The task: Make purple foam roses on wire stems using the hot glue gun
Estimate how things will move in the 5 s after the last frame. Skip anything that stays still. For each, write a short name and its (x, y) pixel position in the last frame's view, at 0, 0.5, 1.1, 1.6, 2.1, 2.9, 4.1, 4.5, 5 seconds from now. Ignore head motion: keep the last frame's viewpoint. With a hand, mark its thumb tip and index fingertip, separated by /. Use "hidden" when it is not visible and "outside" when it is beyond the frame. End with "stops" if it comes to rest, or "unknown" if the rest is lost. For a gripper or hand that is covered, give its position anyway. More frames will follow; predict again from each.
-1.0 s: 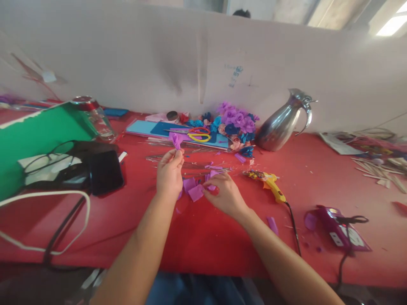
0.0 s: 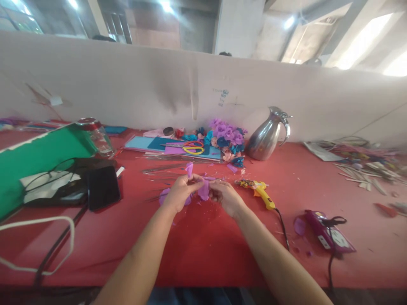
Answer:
purple foam rose on wire stem: (189, 170) (195, 173) (208, 180) (215, 185) (226, 197) (228, 199) (229, 201) (229, 201) (222, 202)
yellow hot glue gun: (261, 191) (261, 191) (261, 191) (260, 188) (261, 185) (257, 212) (255, 207) (262, 194) (264, 191)
purple foam petal: (204, 190) (205, 188) (227, 191) (227, 205) (221, 211) (223, 210) (223, 209) (224, 210) (221, 205)
left hand: (206, 183)/(203, 182) (208, 183)/(207, 182) (227, 198)/(224, 199) (225, 204)/(221, 204) (221, 208)/(220, 208) (220, 209)/(221, 202) (221, 212)/(222, 204) (220, 211)/(222, 203) (218, 205)/(219, 193)
right hand: (209, 184)/(208, 188) (208, 191)/(205, 193) (225, 199)/(222, 195) (258, 195)/(258, 190) (257, 189)/(259, 193) (253, 221)/(258, 227) (251, 214)/(263, 225) (255, 197)/(260, 211) (225, 203)/(222, 199)

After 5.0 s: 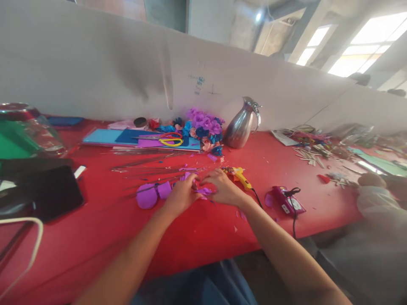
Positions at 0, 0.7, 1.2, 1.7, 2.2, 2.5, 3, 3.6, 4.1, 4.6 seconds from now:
purple foam rose on wire stem: (203, 191) (193, 166) (184, 163) (197, 166) (198, 166) (199, 166) (198, 166) (196, 167) (175, 157) (195, 167)
purple foam petal: (203, 194) (204, 160) (205, 160) (204, 161) hidden hidden hidden hidden hidden hidden
left hand: (200, 195)/(200, 183) (192, 172)/(195, 176) (191, 173)/(188, 177) (198, 176)/(195, 172) (198, 176)/(193, 172) (199, 176)/(195, 171) (197, 176)/(195, 171) (197, 175)/(195, 172) (179, 167)/(174, 170) (194, 176)/(193, 171)
right hand: (207, 192)/(203, 188) (207, 159)/(205, 162) (211, 159)/(208, 162) (209, 162)/(204, 165) (206, 163)/(201, 165) (206, 164)/(202, 165) (204, 165)/(199, 167) (205, 165)/(200, 167) (241, 157)/(235, 157) (197, 173)/(192, 170)

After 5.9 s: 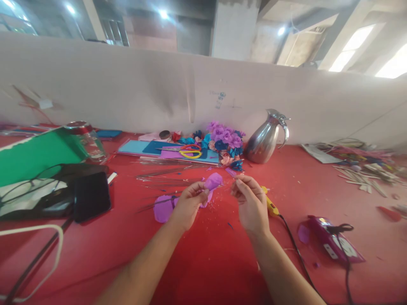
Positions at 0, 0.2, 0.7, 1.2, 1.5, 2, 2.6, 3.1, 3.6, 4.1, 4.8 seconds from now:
right hand: (235, 182)/(234, 179) (217, 191)/(216, 187) (215, 191)/(213, 190) (216, 191)/(215, 192) (216, 192)/(215, 194) (216, 192)/(214, 193) (215, 193)/(214, 193) (214, 195)/(213, 196) (215, 192)/(214, 191) (214, 193)/(211, 191) (212, 192)/(210, 192)

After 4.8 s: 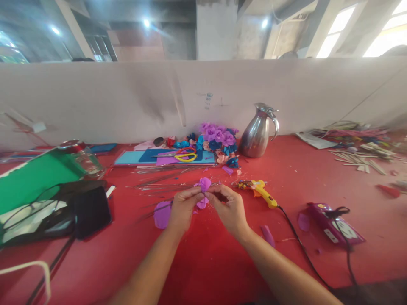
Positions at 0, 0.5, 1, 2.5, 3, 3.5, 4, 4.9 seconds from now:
purple foam rose on wire stem: (205, 184) (204, 185) (210, 188) (208, 187) (210, 189) (213, 193) (215, 199) (211, 197)
left hand: (206, 194)/(206, 189) (201, 190)/(203, 187) (201, 191)/(206, 189) (204, 190)/(203, 189) (205, 190)/(204, 190) (208, 193)/(210, 194) (211, 197)/(212, 200) (209, 195)/(209, 198)
right hand: (207, 194)/(204, 193) (215, 192)/(208, 192) (217, 190)/(218, 196) (216, 187)/(215, 195) (225, 182)/(222, 187) (218, 189)/(215, 191) (220, 195)/(212, 194) (232, 175)/(227, 175)

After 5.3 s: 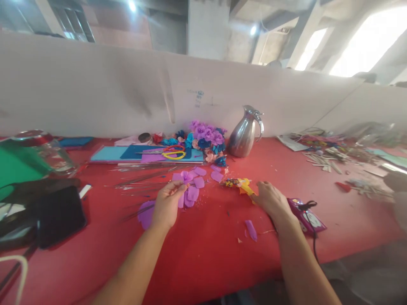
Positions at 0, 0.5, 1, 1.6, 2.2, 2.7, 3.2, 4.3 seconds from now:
purple foam rose on wire stem: (186, 178) (177, 174) (171, 172) (130, 164) (131, 171) (134, 170) (131, 170) (193, 190)
yellow hot glue gun: (247, 188) (258, 179) (257, 184) stops
purple foam petal: hidden hidden hidden hidden (165, 208) (165, 208) (175, 196) (189, 186)
left hand: (188, 185)/(185, 183) (182, 183)/(179, 182) (176, 181)/(172, 181) (142, 173)/(137, 175) (136, 183)/(132, 183) (139, 183)/(136, 183) (137, 183)/(133, 183) (190, 191)/(191, 191)
right hand: (253, 191)/(254, 188) (259, 187)/(260, 188) (222, 179)/(221, 181) (181, 205)/(175, 205) (175, 197)/(171, 197) (174, 192)/(172, 191) (184, 195)/(177, 192) (190, 195)/(188, 192)

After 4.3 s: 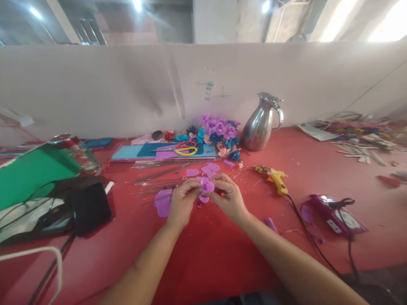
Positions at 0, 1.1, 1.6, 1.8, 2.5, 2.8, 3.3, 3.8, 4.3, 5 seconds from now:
purple foam rose on wire stem: (207, 186) (203, 194) (205, 188) (207, 188) (208, 188) (208, 186) (209, 187) (207, 184) stops
left hand: (205, 187)/(206, 187) (198, 189)/(201, 195) (197, 188)/(200, 197) (198, 189)/(201, 198) (204, 192)/(205, 201) (205, 192)/(206, 200) (204, 195)/(207, 204) (203, 190)/(208, 197) (199, 189)/(202, 198) (199, 189)/(197, 182)
right hand: (205, 191)/(202, 188) (207, 190)/(203, 191) (205, 191)/(205, 192) (205, 191)/(205, 192) (205, 189)/(206, 192) (206, 189)/(207, 192) (206, 188)/(206, 190) (213, 185)/(210, 185) stops

